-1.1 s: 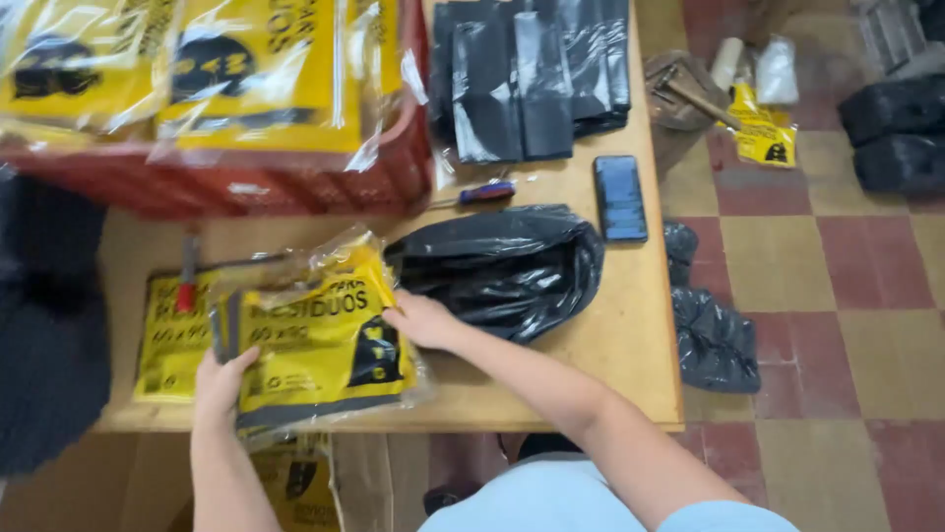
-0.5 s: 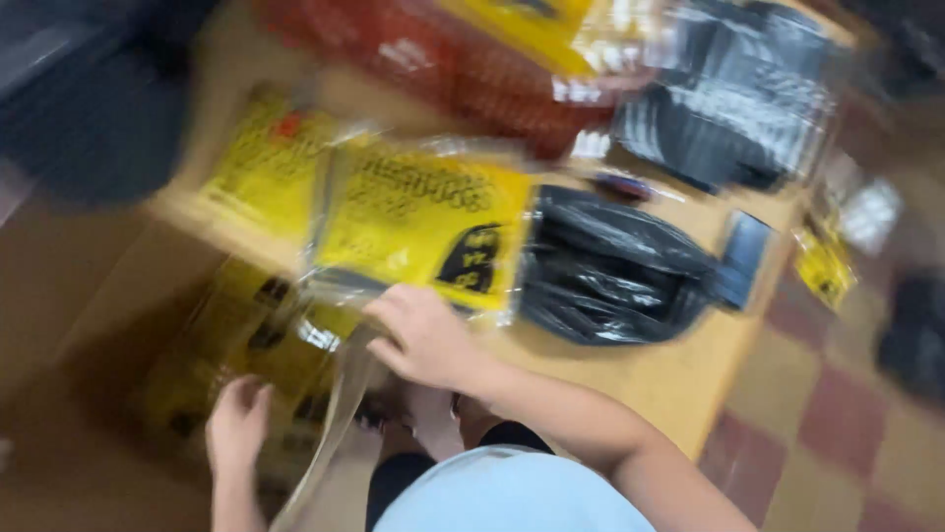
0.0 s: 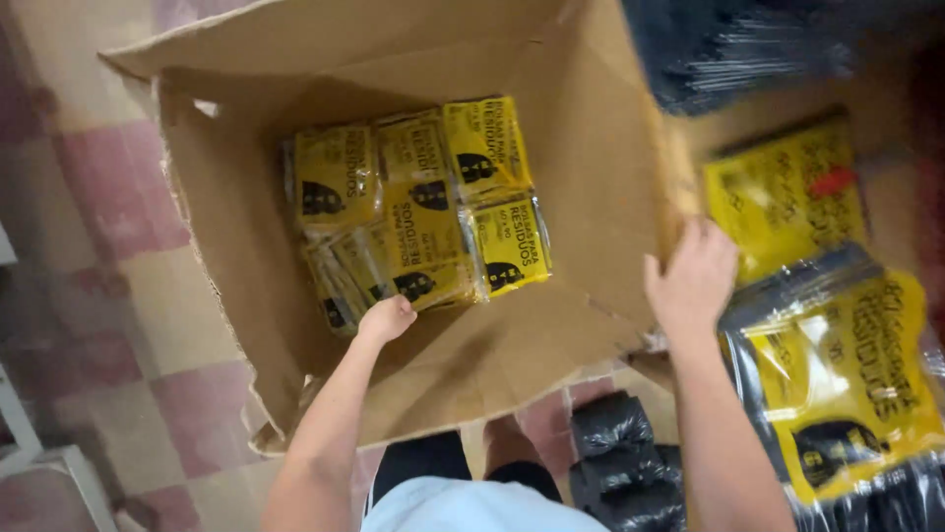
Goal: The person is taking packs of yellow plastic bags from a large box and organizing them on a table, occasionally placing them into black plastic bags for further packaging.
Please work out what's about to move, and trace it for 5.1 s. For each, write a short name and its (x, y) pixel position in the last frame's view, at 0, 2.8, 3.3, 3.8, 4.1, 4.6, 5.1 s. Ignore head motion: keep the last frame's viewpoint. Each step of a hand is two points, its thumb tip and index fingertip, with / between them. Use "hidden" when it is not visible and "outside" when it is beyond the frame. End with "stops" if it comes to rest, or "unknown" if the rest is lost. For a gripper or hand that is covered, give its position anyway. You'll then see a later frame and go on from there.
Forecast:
stack of yellow bag packs: (506, 245) (485, 216) (523, 305) outside outside (863, 359) (865, 346)
left hand: (417, 315)/(410, 311) (481, 251)/(483, 246) unknown

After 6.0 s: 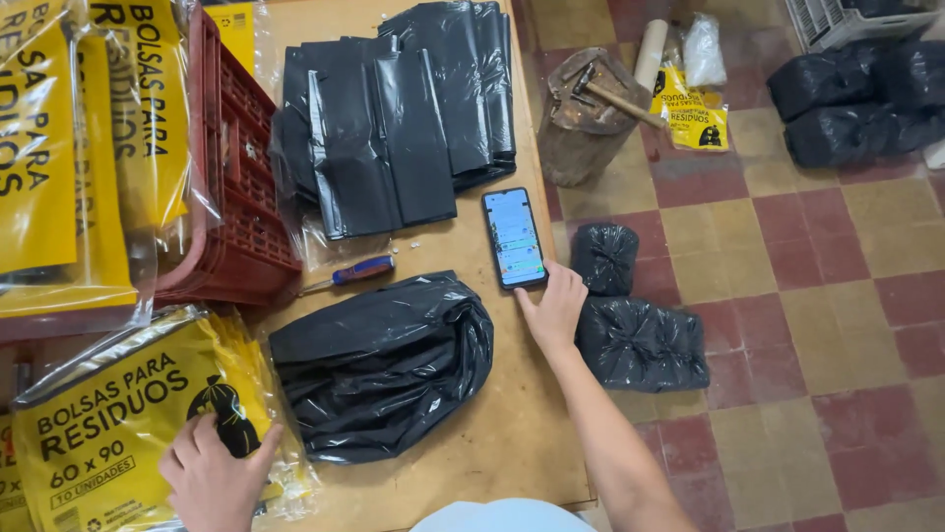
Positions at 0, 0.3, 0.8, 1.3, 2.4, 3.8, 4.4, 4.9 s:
stack of yellow bag packs: (145, 429) (145, 429) (145, 429) (145, 429) (137, 440) (168, 442) (162, 428) (162, 416)
left hand: (280, 427)/(207, 419) (266, 431)/(204, 419) (273, 430)/(200, 422) (268, 428)/(193, 429) (233, 456)/(217, 447) (111, 490)/(111, 485) (85, 437)/(63, 445) (74, 432)/(60, 438)
right hand: (519, 289)/(544, 264) (527, 293)/(539, 272) (529, 294)/(537, 274) (489, 279)/(544, 243) (501, 273)/(530, 252) (222, 445)/(251, 413) (243, 396)/(260, 392) (253, 382)/(264, 370)

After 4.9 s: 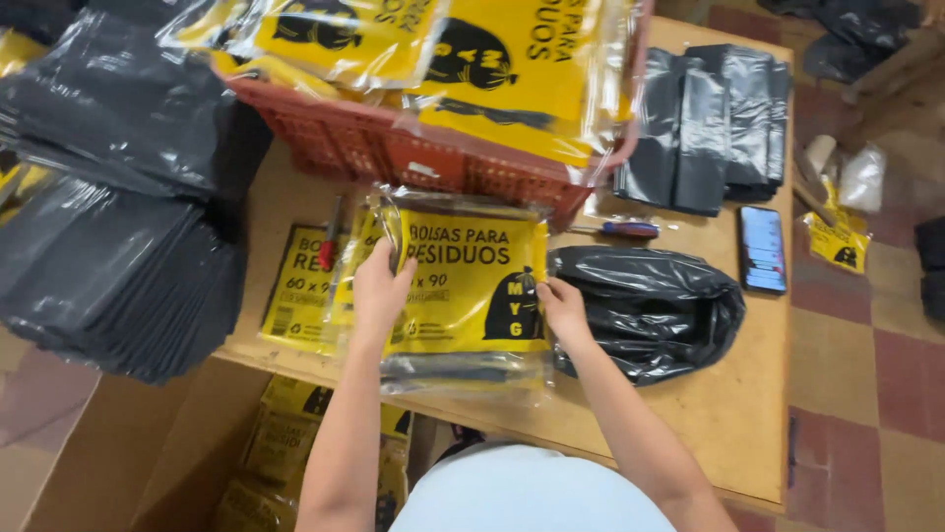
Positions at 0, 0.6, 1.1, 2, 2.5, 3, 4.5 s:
stack of yellow bag packs: (465, 281) (583, 394) (783, 495) (688, 420) (700, 414) stops
bunch of yellow bag packs: hidden (447, 268) (447, 268) (447, 268) (447, 268) (458, 283) (385, 368)
left hand: (417, 263)/(398, 264) (518, 406)/(491, 435) (670, 444)/(659, 435) (610, 394)/(589, 388) (395, 275)/(368, 275) (396, 294)/(384, 290) (338, 397)/(320, 391)
right hand: (533, 285)/(533, 281) (639, 351)/(623, 330) (827, 480)/(841, 487) (764, 420)/(777, 408) (574, 338)/(581, 308) (500, 283)/(521, 263) (444, 306)/(450, 301)

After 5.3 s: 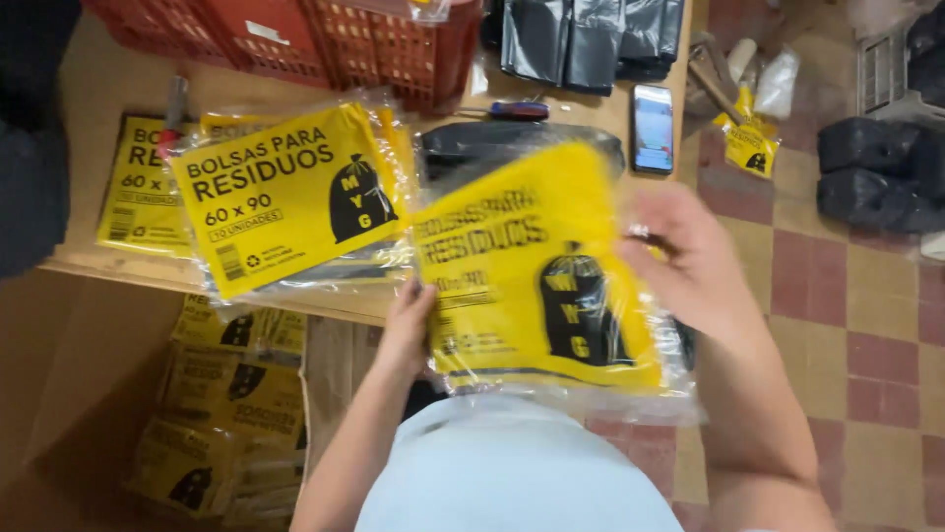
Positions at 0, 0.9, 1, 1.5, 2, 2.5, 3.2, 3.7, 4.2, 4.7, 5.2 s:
bunch of yellow bag packs: (532, 273) (576, 275) (576, 275) (576, 275) (576, 275) (576, 275) hidden hidden hidden hidden hidden
bunch of yellow bag packs: (288, 195) (295, 194) (289, 193) (325, 189) (296, 189) (315, 221) (596, 271) (583, 277) stops
bunch of yellow bag packs: hidden hidden hidden hidden hidden hidden (304, 200) (304, 200) (316, 203) (312, 196) (277, 235)
left hand: (435, 287)/(434, 277) (238, 221)/(186, 225) (234, 224)/(197, 233) (251, 201)/(238, 185) (234, 188)/(211, 186) (235, 271)/(210, 259) (515, 278)/(498, 270) (260, 207)/(214, 196) (245, 226)/(236, 220) (233, 217)/(216, 214) (207, 238)/(186, 241)
right hand: (614, 241)/(619, 212) (414, 185)/(417, 157) (377, 173)/(388, 150) (403, 186)/(403, 187) (376, 196)/(384, 190) (415, 207)/(412, 204) (684, 269)/(700, 256) (454, 231)/(452, 207) (402, 192)/(410, 190) (394, 179)/(397, 174) (368, 203)/(376, 200)

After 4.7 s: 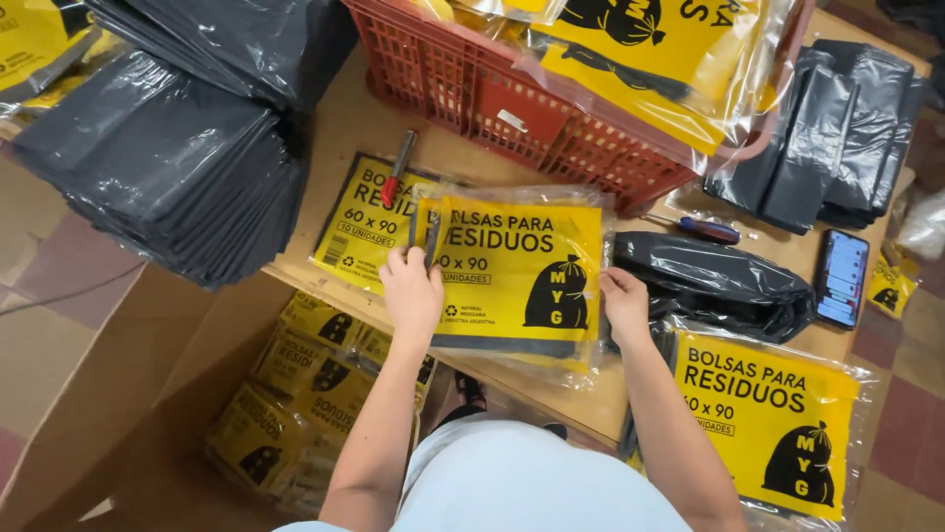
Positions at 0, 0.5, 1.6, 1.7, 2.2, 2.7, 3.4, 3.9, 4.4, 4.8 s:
bunch of yellow bag packs: (514, 273) (481, 306) (502, 323) (539, 331) (785, 433) (774, 422) stops
bunch of yellow bag packs: hidden hidden hidden (535, 270) (535, 270) (535, 270) (525, 280) (518, 278) (493, 300) (471, 312)
left hand: (434, 270)/(421, 264) (425, 295)/(397, 286) (428, 326)/(412, 304) (463, 328)/(447, 304) (739, 419)/(700, 378) (477, 280)/(449, 269) (453, 291)/(447, 283) (454, 268)/(434, 253) (429, 309)/(390, 289) (400, 331)/(390, 326)
right hand: (591, 274)/(592, 269) (566, 295)/(569, 290) (612, 321)/(607, 325) (657, 341)/(655, 347) (840, 450)/(870, 433) (706, 374)/(729, 353) (578, 306)/(584, 310) (579, 309)/(580, 308) (563, 282)/(575, 270) (544, 280)/(542, 290)

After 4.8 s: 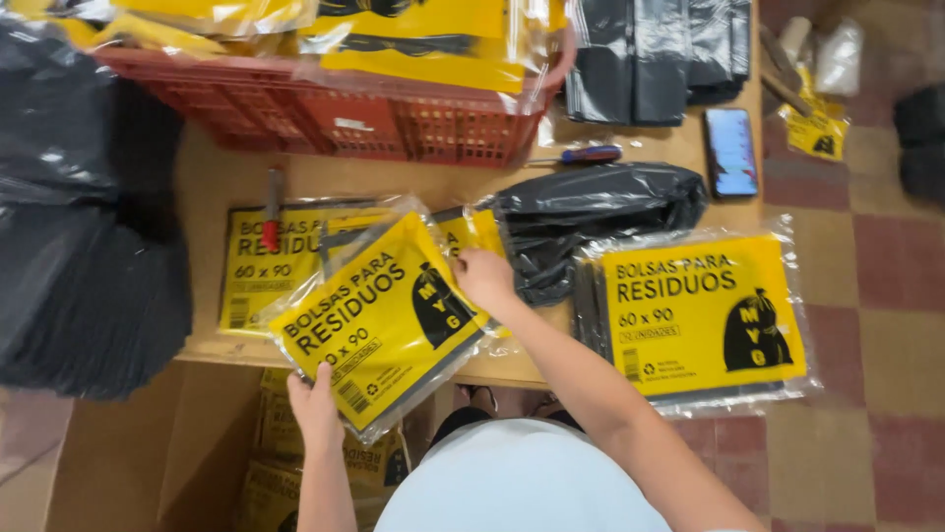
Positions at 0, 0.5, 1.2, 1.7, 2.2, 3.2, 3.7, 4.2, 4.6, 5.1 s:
bunch of yellow bag packs: (376, 322) (403, 345) (392, 314) (384, 324) (398, 296) (407, 286) (427, 285) (408, 308) (451, 307) (731, 371)
single yellow bag pack: hidden hidden (386, 305) outside hidden hidden hidden hidden hidden hidden
left hand: (326, 365)/(317, 364) (333, 386)/(320, 384) (358, 343)/(356, 334) (361, 344)/(358, 334) (362, 344)/(349, 332) (338, 306)/(322, 297) (354, 303)/(338, 292) (352, 325)/(331, 314) (403, 333)/(381, 327) (572, 382)/(549, 351)
right hand: (453, 261)/(458, 271) (475, 291)/(476, 280) (399, 298)/(424, 316) outside (305, 141)/(298, 146) (503, 302)/(511, 289) (516, 280)/(515, 276) (499, 293)/(499, 296) (497, 302)/(495, 306) (766, 327)/(744, 302)

